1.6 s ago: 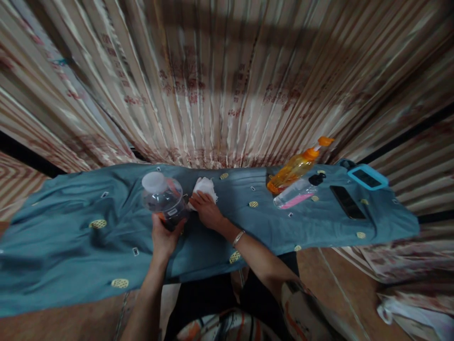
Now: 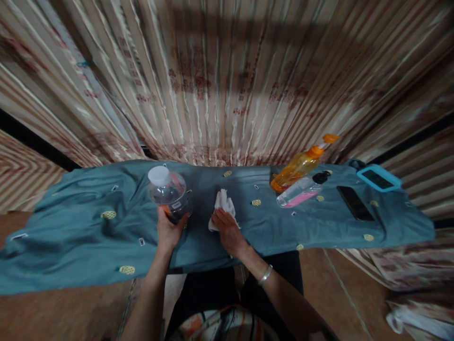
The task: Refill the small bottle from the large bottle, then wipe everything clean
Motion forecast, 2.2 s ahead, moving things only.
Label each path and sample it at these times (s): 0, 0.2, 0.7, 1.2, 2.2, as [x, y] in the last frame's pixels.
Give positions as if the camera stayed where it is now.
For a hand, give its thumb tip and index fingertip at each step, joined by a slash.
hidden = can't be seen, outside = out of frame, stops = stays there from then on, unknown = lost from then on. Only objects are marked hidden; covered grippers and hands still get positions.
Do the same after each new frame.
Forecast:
white tissue: [223, 209] [208, 217] [218, 223] stops
right hand: [221, 228]/[209, 217] [212, 232]/[201, 221] [235, 220]/[236, 205] [235, 228]/[234, 215] [344, 210]/[368, 213]

